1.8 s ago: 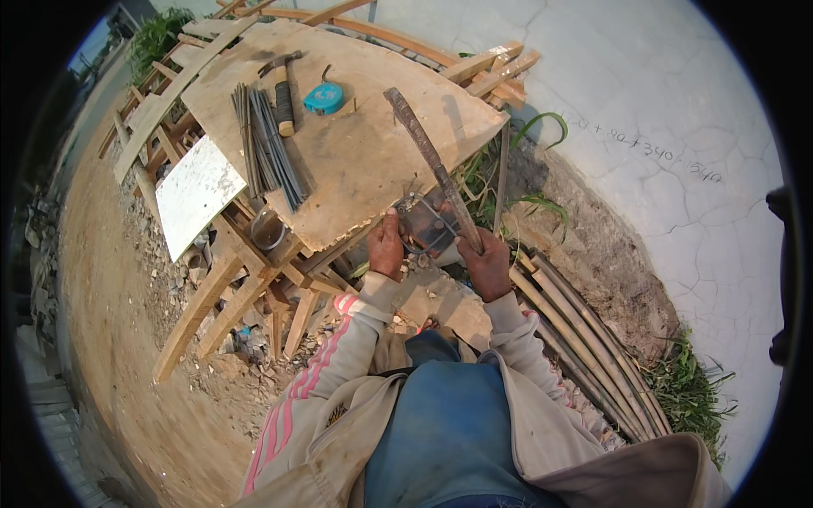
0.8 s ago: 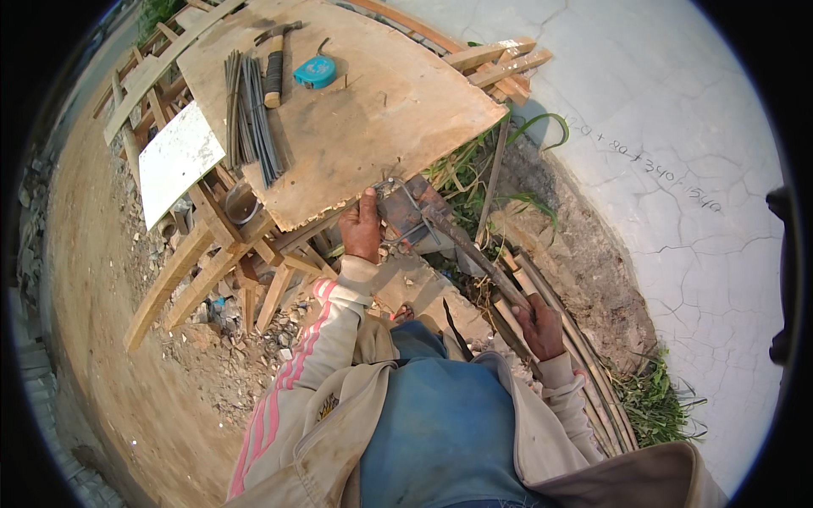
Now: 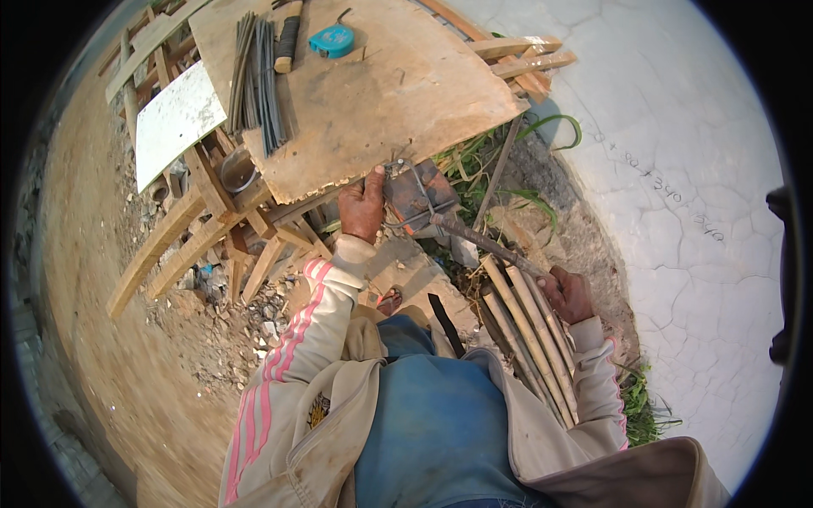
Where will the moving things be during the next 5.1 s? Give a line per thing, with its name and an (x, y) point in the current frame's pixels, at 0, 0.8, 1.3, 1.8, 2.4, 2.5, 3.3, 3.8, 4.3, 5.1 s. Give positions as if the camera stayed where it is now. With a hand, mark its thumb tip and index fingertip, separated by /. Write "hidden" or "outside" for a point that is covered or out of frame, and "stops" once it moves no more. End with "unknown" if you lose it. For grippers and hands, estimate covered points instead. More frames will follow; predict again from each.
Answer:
long rusty rebar bending key: (506, 254) (521, 252) (512, 255) (480, 301) (428, 317) (425, 317) (431, 341) (382, 333) (343, 339) (418, 348)
steel rod bent into a square loop: (420, 188) (421, 188) (421, 191) (424, 189) (424, 178) (426, 179) (430, 177) (432, 177) (440, 182) (444, 183)
left hand: (379, 169)/(382, 196) (378, 167)/(384, 194) (373, 168)/(379, 199) (375, 168)/(382, 199) (397, 189)/(395, 213) (397, 187)/(396, 213) (400, 173)/(402, 202) (410, 177)/(416, 200) (419, 180)/(430, 200) (424, 201)/(431, 202)
right hand: (539, 280)/(554, 288) (540, 268)/(556, 270) (536, 271)/(552, 274) (486, 327)/(499, 341) (415, 352)/(424, 370) (405, 355)/(417, 371) (408, 449)/(404, 461) (326, 422)/(329, 431) (286, 400)/(291, 413) (316, 425)/(309, 425)

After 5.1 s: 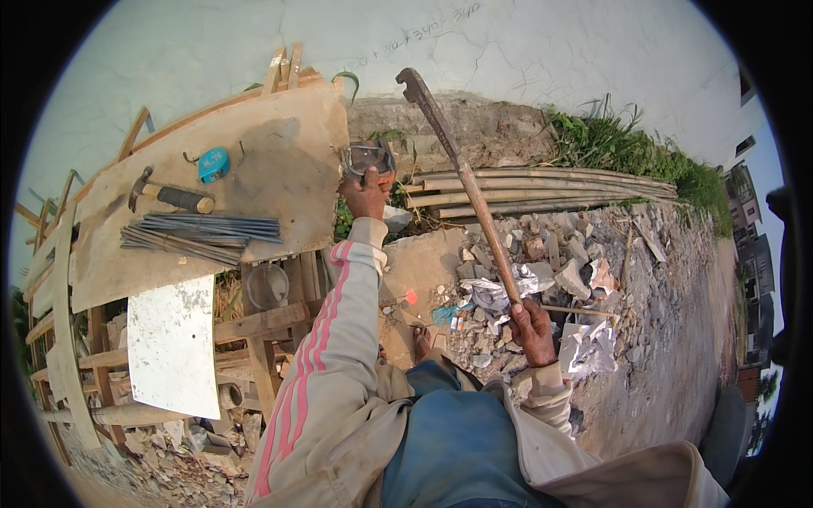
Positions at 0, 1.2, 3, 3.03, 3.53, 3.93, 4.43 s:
long rusty rebar bending key: (475, 196) (457, 98) (414, 112) (414, 112) (415, 121) (416, 105) (462, 74)
steel rod bent into a square loop: (365, 151) (360, 156) (360, 176) (361, 176) (357, 185) (359, 181) (366, 179)
left hand: (370, 169)/(371, 169) (337, 166)/(355, 173) (365, 204)/(352, 199) (366, 201)/(353, 195) (345, 199)/(336, 208) (339, 196)/(360, 203) (343, 194)/(364, 200)
right hand: (516, 304)/(514, 321) (491, 172)/(491, 183) (474, 171)/(477, 182) (474, 171)/(478, 182) (475, 177)/(482, 188) (477, 168)/(479, 177) (493, 154)/(491, 168)

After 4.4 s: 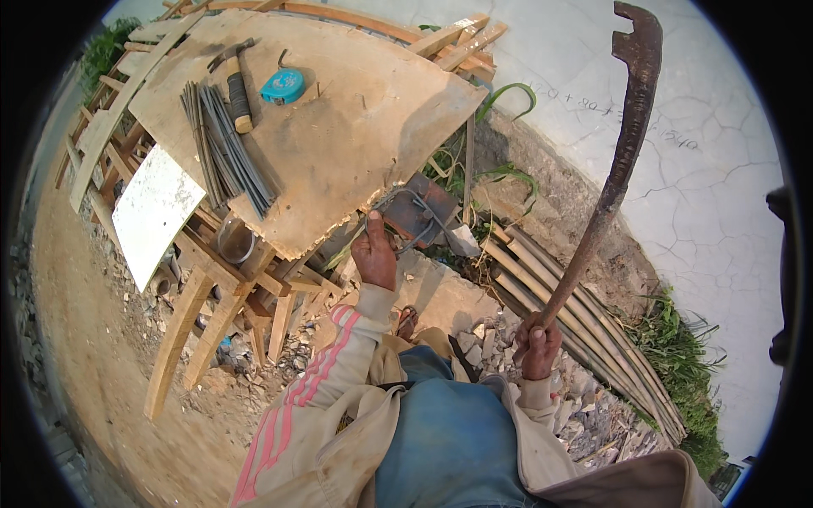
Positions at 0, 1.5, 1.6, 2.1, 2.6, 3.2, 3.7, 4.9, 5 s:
long rusty rebar bending key: (607, 210) (529, 226) (531, 225) (526, 227) (512, 248) (493, 275) (455, 320) (441, 357) (430, 354)
left hand: (371, 214)/(389, 236) (365, 212)/(380, 245) (365, 212)/(379, 245) (364, 212)/(380, 242) (365, 210)/(381, 234) (370, 213)/(385, 234) (391, 212)/(403, 236) (394, 204)/(407, 229) (396, 204)/(408, 229)
right hand: (540, 324)/(529, 328) (565, 236)/(576, 235) (566, 232)/(577, 230) (563, 238)/(573, 235) (548, 267)/(559, 267) (523, 310)/(534, 318) (449, 375)/(461, 385) (430, 458)/(424, 462) (413, 456)/(409, 461)

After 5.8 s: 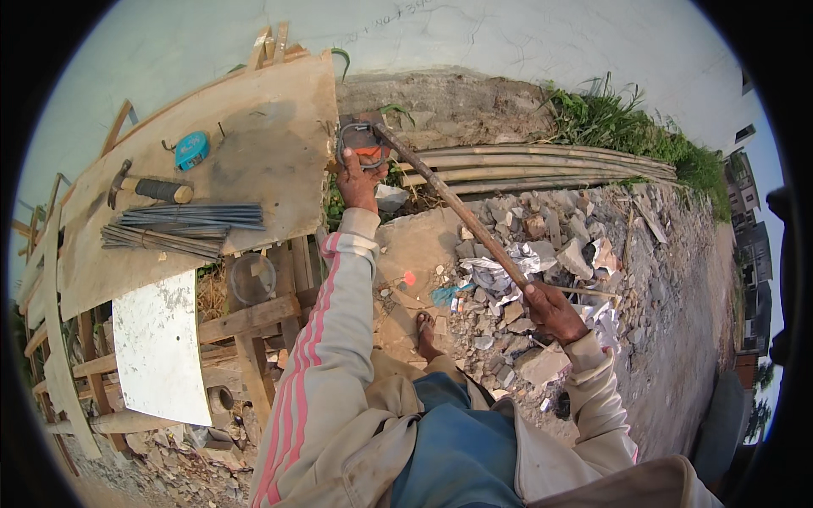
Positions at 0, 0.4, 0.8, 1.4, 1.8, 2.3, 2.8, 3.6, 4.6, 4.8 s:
long rusty rebar bending key: (464, 213) (459, 213) (445, 233) (442, 105) (464, 200) (448, 197) (504, 207) (484, 271) hidden hidden
steel rod bent into a square loop: (361, 145) (360, 147) (360, 146) (373, 146) (366, 150) (356, 160) (385, 178) (391, 405) hidden hidden
left hand: (345, 150)/(367, 159) (345, 153)/(367, 163) (345, 152)/(368, 161) (353, 156)/(369, 161) (353, 161)/(361, 163) (344, 163)/(355, 164) (377, 189)/(384, 180) (405, 412)/(406, 423) (220, 211)/(210, 240) (235, 203)/(221, 229)
right hand: (528, 286)/(531, 309) (526, 290)/(532, 315) (497, 318)/(497, 342) (464, 233)/(469, 245) (491, 272)/(491, 285) (494, 238)/(501, 253) (508, 243)/(513, 248) (495, 270)/(502, 261) (475, 273)/(484, 269) (476, 270)/(485, 266)

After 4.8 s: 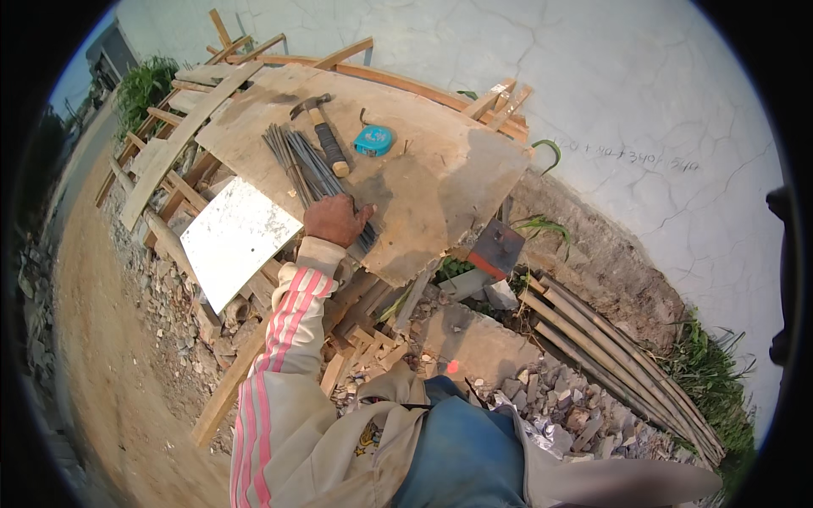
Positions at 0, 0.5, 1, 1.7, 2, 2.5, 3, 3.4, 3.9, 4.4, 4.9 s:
long rusty rebar bending key: hidden hidden (588, 285) (542, 249) (555, 246) (541, 246) (554, 245) (557, 260) (563, 276) (564, 267) (554, 265)
thin steel rod: hidden hidden (432, 271) (526, 242) (513, 247) (492, 249) (489, 244) (493, 248) (501, 255) (502, 261) (502, 269)
left hand: (370, 211)/(346, 217) (369, 233)/(353, 241) (468, 324)/(472, 331) (564, 326)/(554, 328) (543, 305)/(533, 314) (468, 236)/(448, 220) (480, 239)/(460, 206) (487, 241)/(464, 202) (485, 243)/(464, 201) (482, 241)/(459, 200) (478, 240)/(456, 200)
right hand: (495, 409)/(505, 414) (508, 392)/(518, 398) (575, 322)/(576, 329) (556, 306)/(550, 300) (556, 300)/(549, 296) (544, 302)/(538, 301) (544, 297)/(540, 297) (540, 303)/(535, 304) (587, 310)/(592, 318) (596, 275)/(605, 280) (589, 268)/(596, 270)

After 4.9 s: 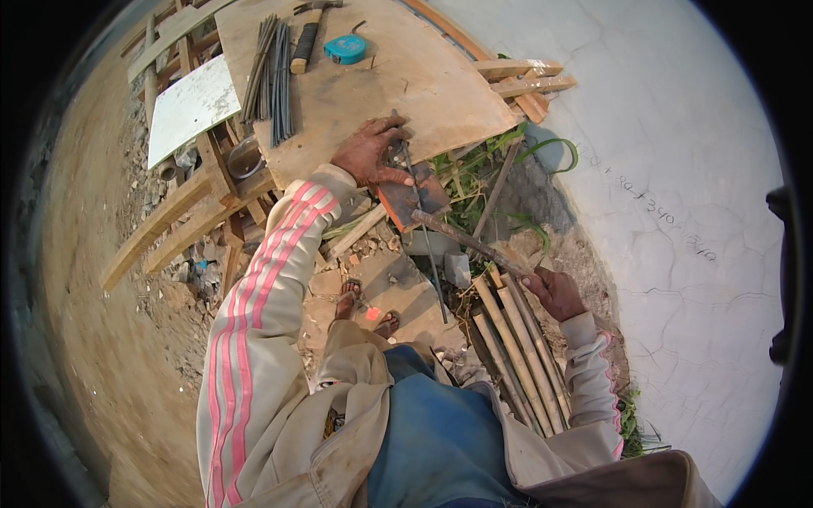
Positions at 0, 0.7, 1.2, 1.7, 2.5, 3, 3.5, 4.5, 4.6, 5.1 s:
long rusty rebar bending key: (489, 253) (500, 279) (474, 312) (409, 333) (402, 346) (364, 341) (342, 331) (439, 310) (477, 304) (459, 193)
thin steel rod: (423, 226) (423, 229) (438, 210) (420, 206) (428, 203) (432, 199) (438, 202) (424, 170) (416, 171) (412, 174)
left hand: (407, 183)/(405, 133) (412, 182)/(410, 133) (386, 249)/(384, 237) (364, 241)/(370, 249) (374, 232)/(378, 236) (378, 218)/(383, 224) (374, 209)/(380, 207) (356, 212)/(369, 206) (343, 206)/(350, 197) (361, 198)/(360, 189)
right hand: (526, 277)/(538, 286) (563, 355)/(570, 356) (491, 424)/(499, 429) (362, 433)/(372, 449) (369, 434)/(378, 440) (314, 413)/(324, 425) (285, 399)/(292, 414) (402, 354)/(412, 364) (451, 331)/(465, 327) (448, 251)/(447, 251)

